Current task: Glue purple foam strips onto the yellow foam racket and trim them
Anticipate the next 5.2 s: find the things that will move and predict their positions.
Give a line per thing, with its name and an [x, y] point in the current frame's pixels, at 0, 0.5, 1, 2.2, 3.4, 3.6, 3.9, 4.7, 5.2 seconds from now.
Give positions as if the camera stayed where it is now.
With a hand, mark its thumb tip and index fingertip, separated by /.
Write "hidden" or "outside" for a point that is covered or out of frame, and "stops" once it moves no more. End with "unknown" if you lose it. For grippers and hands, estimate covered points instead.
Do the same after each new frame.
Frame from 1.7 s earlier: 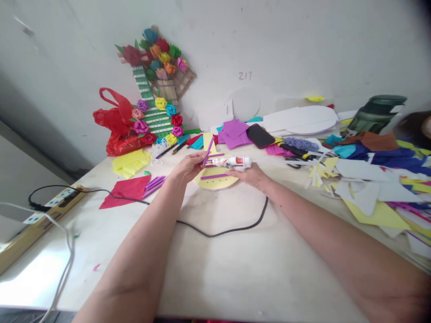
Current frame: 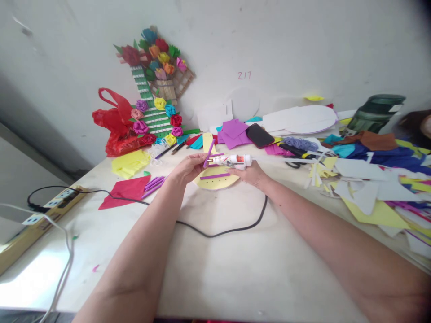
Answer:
white hot glue gun: [236, 161] [237, 159] [237, 158] [244, 152] [256, 145] stops
purple foam strip: [209, 153] [210, 153] [210, 153] [207, 154] [177, 167] stops
left hand: [208, 158]/[210, 157] [207, 158]/[210, 157] [207, 159]/[209, 157] [205, 158]/[207, 157] [209, 170]/[213, 170] [210, 171]/[214, 171] [210, 171]/[214, 171] [210, 168]/[212, 167] [205, 167]/[205, 167]
right hand: [227, 170]/[228, 166] [227, 168]/[229, 165] [227, 167]/[230, 163] [234, 160]/[237, 159] [246, 153]/[249, 156] stops

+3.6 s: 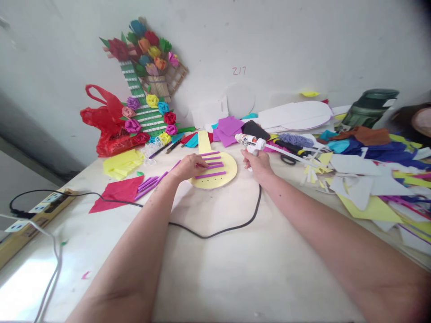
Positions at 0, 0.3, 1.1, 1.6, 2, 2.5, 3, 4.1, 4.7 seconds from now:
white hot glue gun: [251, 142] [250, 142] [251, 142] [248, 143] [243, 142] [234, 145] [231, 150] stops
left hand: [205, 170]/[210, 169] [205, 170]/[209, 169] [205, 167]/[207, 165] [200, 166]/[200, 166] [165, 143]/[179, 142] [170, 147]/[187, 142] [171, 149]/[188, 143] [211, 167]/[208, 167] [208, 163]/[202, 164]
right hand: [242, 151]/[245, 154] [242, 151]/[245, 154] [241, 151]/[244, 154] [239, 152]/[242, 154] [236, 153]/[239, 150] [228, 157]/[230, 155] [226, 161]/[230, 157] stops

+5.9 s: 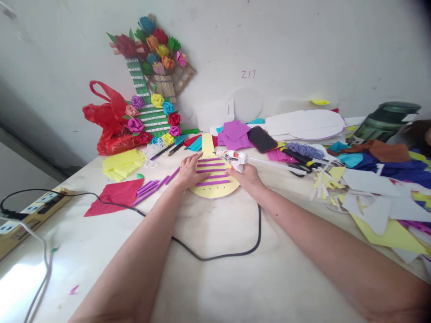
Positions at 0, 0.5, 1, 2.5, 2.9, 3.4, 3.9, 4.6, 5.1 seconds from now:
white hot glue gun: [232, 157] [233, 157] [233, 156] [236, 156] [234, 157] [233, 157] [240, 154] [239, 155] [235, 156]
left hand: [209, 173]/[204, 156] [200, 175]/[197, 156] [199, 171]/[196, 155] [199, 172]/[197, 157] [202, 173]/[198, 157] [202, 173]/[198, 156] [212, 174]/[207, 169] [210, 173]/[207, 171] [208, 171]/[204, 164]

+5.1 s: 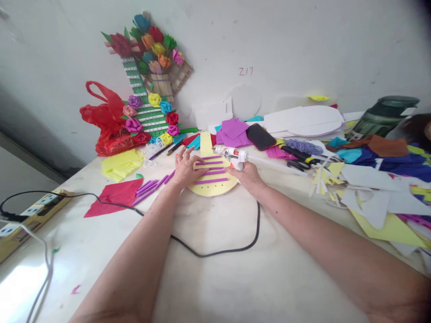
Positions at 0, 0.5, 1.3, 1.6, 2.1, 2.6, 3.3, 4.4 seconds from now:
white hot glue gun: [234, 154] [233, 154] [241, 151] [242, 150] [251, 146] [248, 149] [246, 150] [244, 150]
purple foam strip: [209, 157] [209, 157] [209, 157] [209, 157] [209, 157] [209, 157] [213, 168] [211, 164]
left hand: [206, 170]/[202, 163] [207, 169]/[203, 161] [197, 154]/[192, 150] [182, 149]/[183, 152] [175, 145]/[177, 144] [196, 154]/[193, 154] [200, 172]/[202, 168] [201, 171]/[204, 168]
right hand: [228, 169]/[229, 166] [228, 169]/[229, 166] [232, 164]/[235, 164] [233, 162]/[235, 162] [237, 157]/[239, 157] [237, 160]/[239, 161] stops

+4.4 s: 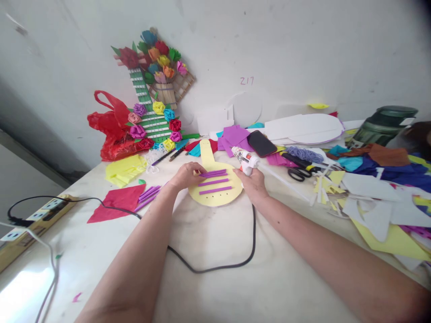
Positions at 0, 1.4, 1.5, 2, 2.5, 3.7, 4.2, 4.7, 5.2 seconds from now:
white hot glue gun: [245, 158] [238, 161] [237, 161] [236, 162] [231, 163] [238, 160] [238, 160] [242, 159] [242, 159]
purple foam strip: [213, 171] [181, 167] [181, 167] [181, 167] [181, 167] [181, 167] [181, 167] [187, 169] [178, 159]
purple foam strip: [213, 175] [182, 174] stops
left hand: [203, 177]/[206, 175] [212, 174]/[209, 165] [213, 176]/[210, 166] [214, 178]/[212, 166] [215, 179]/[211, 169] [220, 181]/[212, 167] [216, 172]/[209, 159] [182, 167]/[180, 170] [176, 167]/[175, 168]
right hand: [237, 169]/[239, 169] [230, 172]/[233, 173] [230, 173]/[231, 173] [229, 173]/[231, 173] [226, 175]/[228, 174] [229, 172]/[230, 172] stops

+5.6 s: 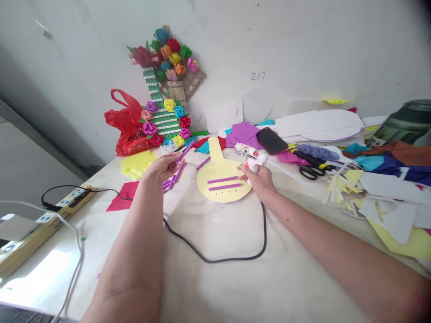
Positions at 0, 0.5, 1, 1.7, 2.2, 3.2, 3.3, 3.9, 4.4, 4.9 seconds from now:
white hot glue gun: [253, 154] [258, 149] [263, 144] [261, 143] [252, 152] [244, 161] [243, 161] [245, 160] [247, 158] [249, 157]
purple foam strip: [186, 151] [211, 152] [234, 163] [232, 162] [211, 156] [212, 159] stops
left hand: [181, 157]/[180, 153] [208, 161]/[210, 157] [230, 174]/[230, 170] [231, 166]/[229, 167] [212, 158]/[212, 158] [212, 162]/[214, 161] [212, 162]/[213, 161] [212, 162]/[215, 162] stops
right hand: [240, 166]/[241, 167] [244, 162]/[247, 161] [244, 154]/[249, 153] [243, 154]/[249, 153] [241, 162]/[241, 165] [235, 169]/[237, 176] [235, 169]/[237, 176] [236, 169]/[240, 178] [239, 165]/[242, 173] [240, 163]/[244, 173]

